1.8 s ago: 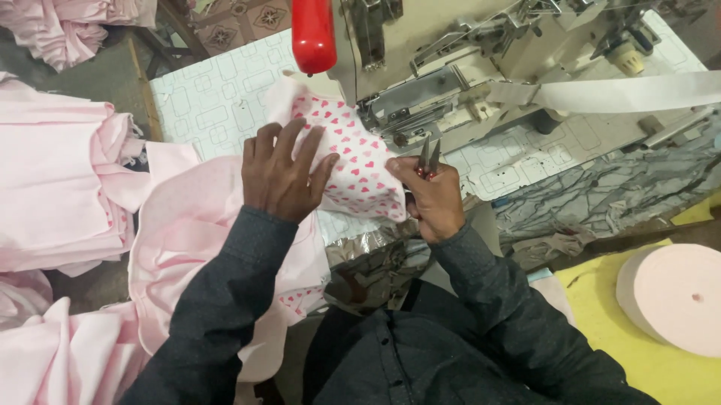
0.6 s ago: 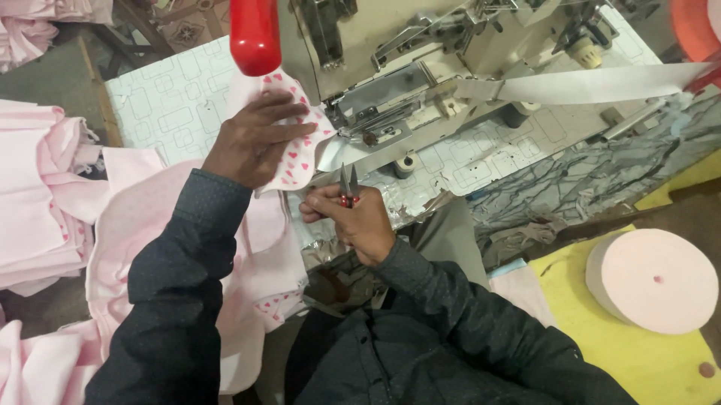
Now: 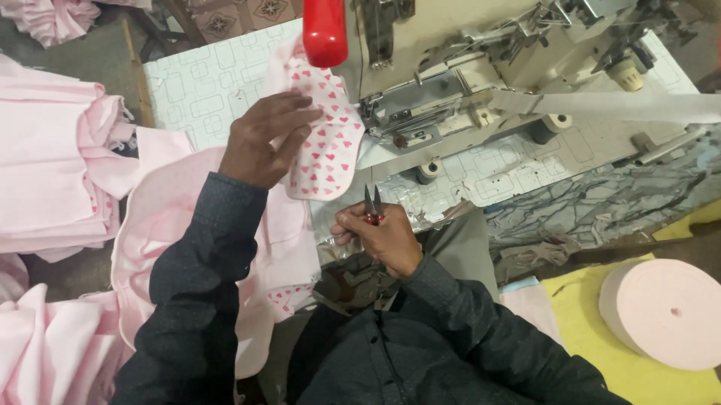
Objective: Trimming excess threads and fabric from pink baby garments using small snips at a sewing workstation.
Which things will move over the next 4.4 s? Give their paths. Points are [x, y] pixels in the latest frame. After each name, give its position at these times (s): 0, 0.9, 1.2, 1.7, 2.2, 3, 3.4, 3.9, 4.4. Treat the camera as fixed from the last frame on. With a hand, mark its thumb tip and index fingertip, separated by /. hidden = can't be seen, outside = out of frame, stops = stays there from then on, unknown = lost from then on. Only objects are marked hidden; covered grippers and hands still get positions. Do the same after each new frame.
red-handled thread snips: [373, 209] [322, 246] [232, 262] [139, 241] outside hidden hidden [311, 266] [247, 242]
pink baby garment with heart print: [315, 129] [292, 91] stops
pink baby garment with heart print: [158, 231] [158, 231] [130, 300] [130, 343] outside hidden outside stops
pink baby garment with heart print: [287, 247] [287, 247] [287, 247] [287, 247] [287, 247] [287, 247] [287, 247] [232, 260] [213, 267]
left hand: [306, 124]/[319, 114] [128, 251]/[71, 228] [177, 321]/[159, 344] [154, 286]/[102, 304] outside outside [165, 322]/[177, 304] [169, 238]/[166, 238] [169, 228]/[160, 227]
right hand: [340, 216]/[340, 215] [297, 260]/[297, 262] [201, 278]/[200, 274] [139, 264]/[132, 264] outside outside [305, 355]/[295, 359] [279, 280]/[273, 265] [230, 262]/[227, 224]

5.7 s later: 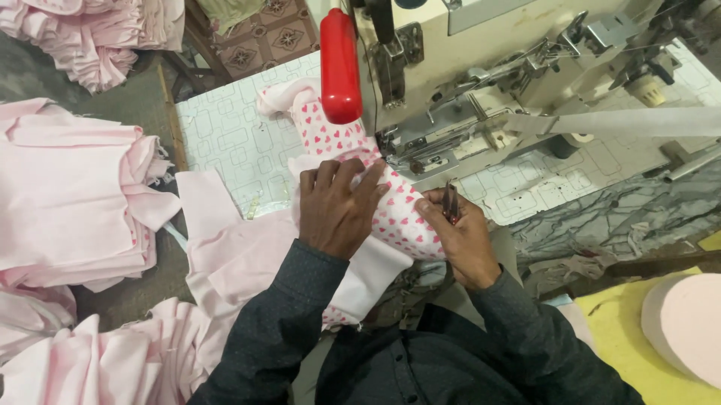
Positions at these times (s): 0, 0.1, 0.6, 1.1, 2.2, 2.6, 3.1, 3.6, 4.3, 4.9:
red-handled thread snips: [451, 204] [450, 200] [434, 201] [395, 239] [439, 213] [448, 204] [450, 232] [313, 261] [325, 297] [318, 283]
pink baby garment with heart print: [319, 121] [319, 121] [319, 121] [319, 121] [319, 121] [307, 95] [231, 230] [226, 211] [224, 250] [224, 253]
pink baby garment with heart print: [383, 225] [384, 225] [362, 224] [354, 225] [356, 221] [348, 208] stops
left hand: [385, 185]/[379, 166] [386, 180]/[377, 163] [361, 148]/[361, 138] [376, 192]/[392, 164] [346, 184]/[339, 159] [301, 117]/[306, 116] [302, 307]/[276, 282] [285, 230]/[282, 228] [296, 280]/[290, 272] [294, 276]/[292, 277]
right hand: [419, 202]/[420, 202] [420, 198]/[422, 197] [396, 197]/[400, 195] [365, 225]/[363, 233] [403, 206]/[410, 203] [410, 200]/[430, 198] [424, 235]/[432, 211] [308, 281]/[296, 252] [324, 284]/[319, 291] [312, 259]/[310, 272]

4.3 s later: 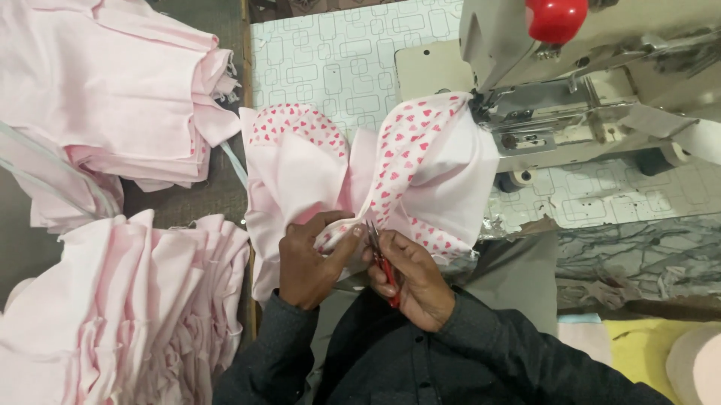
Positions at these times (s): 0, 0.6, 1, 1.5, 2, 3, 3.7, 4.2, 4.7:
red-handled thread snips: [380, 254] [376, 238] [376, 233] [388, 241] [361, 229] [306, 204] hidden hidden hidden
pink baby garment with heart print: [295, 180] [288, 186] [287, 185] [285, 185] [288, 187] [242, 236] [213, 237] [105, 211] outside
left hand: [360, 229]/[353, 220] [358, 225]/[355, 225] [356, 227]/[350, 227] [342, 224]/[339, 222] [352, 232]/[353, 226] [252, 281]/[244, 288] [232, 227]/[185, 243] [72, 336]/[86, 313] outside
right hand: [383, 240]/[374, 247] [375, 213]/[369, 226] [377, 207]/[372, 219] [371, 243]/[373, 232] [361, 240]/[365, 229] [293, 225]/[296, 223] [240, 182]/[224, 168] [139, 100]/[115, 117] [135, 299]/[67, 330]

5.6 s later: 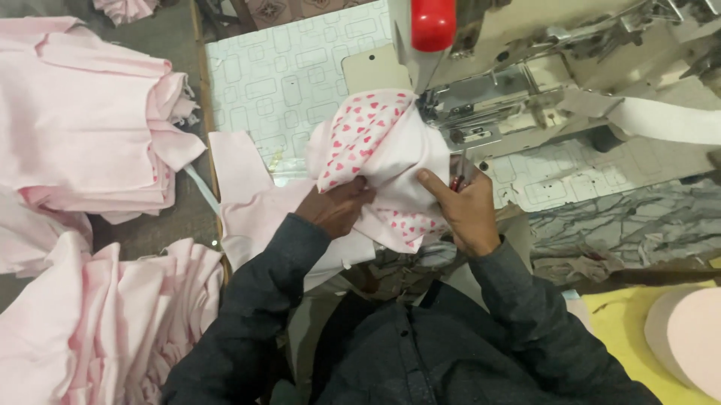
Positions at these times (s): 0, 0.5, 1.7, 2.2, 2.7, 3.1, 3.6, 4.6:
red-handled thread snips: [460, 174] [467, 202] [482, 206] [478, 198] [481, 185] [487, 201] [463, 185] [493, 175]
pink baby garment with heart print: [381, 166] [370, 213] [371, 183] [370, 182] [369, 182] [373, 178] [359, 160] [378, 155]
left hand: [353, 205]/[368, 201] [309, 318]/[325, 316] [296, 261]/[332, 255] [289, 258]/[330, 252] [286, 257]/[328, 251] [279, 260]/[310, 249] [276, 217]/[313, 214] [433, 228]/[449, 221]
right hand: [416, 171]/[430, 160] [425, 217]/[424, 199] [458, 197]/[459, 176] [454, 189]/[453, 172] [451, 185]/[461, 175] [442, 207]/[445, 196] [433, 174]/[434, 175] [445, 171]/[457, 170]

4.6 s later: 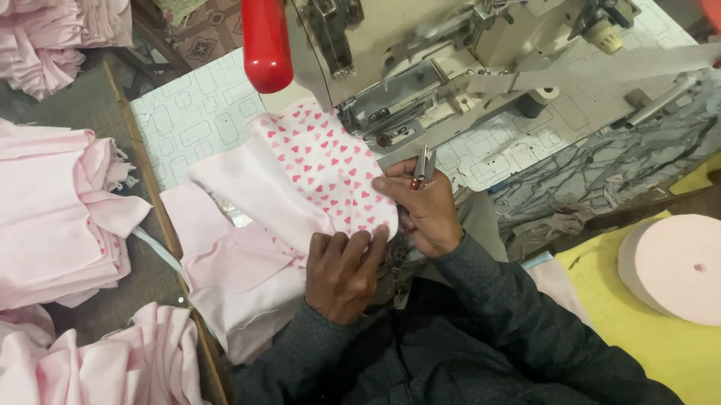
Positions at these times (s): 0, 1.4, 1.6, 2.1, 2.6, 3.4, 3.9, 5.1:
red-handled thread snips: [421, 174] hidden [397, 205] [385, 207] [424, 179] [435, 178] [443, 178] [380, 202]
pink baby garment with heart print: [310, 180] [295, 213] [318, 217] [324, 223] [342, 206] [340, 195] [329, 183] [304, 165]
left hand: [370, 243]/[386, 231] [359, 329]/[371, 314] [365, 314]/[368, 306] [339, 176]/[350, 150] [324, 161]/[317, 134] [320, 197]/[356, 187] [347, 200]/[312, 164] [352, 176]/[358, 146]
right hand: [375, 181]/[388, 176] [362, 230]/[350, 214] [377, 213]/[363, 203] [355, 216]/[351, 214] [386, 196]/[386, 182] [380, 190]/[383, 171] [402, 190]/[398, 181] [342, 202]/[357, 214]

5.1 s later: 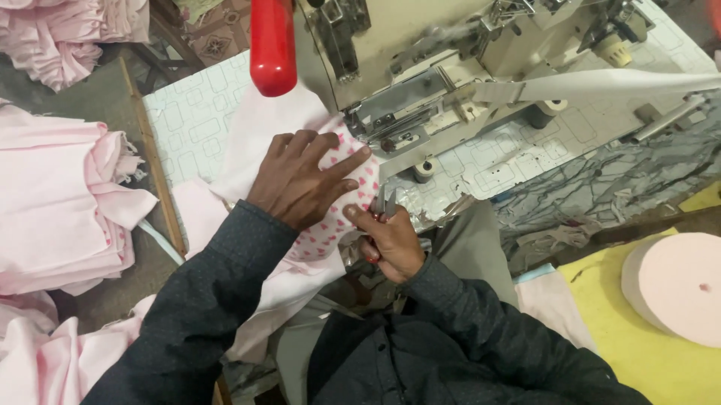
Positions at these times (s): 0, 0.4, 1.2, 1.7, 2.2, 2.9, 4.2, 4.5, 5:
red-handled thread snips: [383, 208] [408, 181] [384, 184] [410, 230] [377, 246] [322, 240] [415, 177] [425, 176] [406, 173]
pink baby garment with heart print: [310, 169] [318, 180] [313, 149] [300, 125] [286, 122] [249, 115] stops
pink baby garment with heart print: [287, 287] [287, 287] [287, 287] [287, 287] [287, 287] [191, 291] [305, 216] [328, 216] [325, 205]
left hand: [357, 182]/[364, 152] [355, 206]/[354, 148] [324, 150]/[331, 130] [310, 142]/[294, 106] [292, 104]/[275, 72] [190, 312]/[190, 289] [322, 128]/[314, 120] [353, 160]/[344, 139] [335, 128]/[331, 110]
right hand: [345, 206]/[360, 219] [369, 180]/[372, 183] [342, 187]/[344, 183] [373, 233]/[371, 235] [355, 251]/[351, 259] [303, 262]/[297, 247] [385, 183]/[384, 183] [387, 182]/[390, 182] [372, 176]/[373, 176]

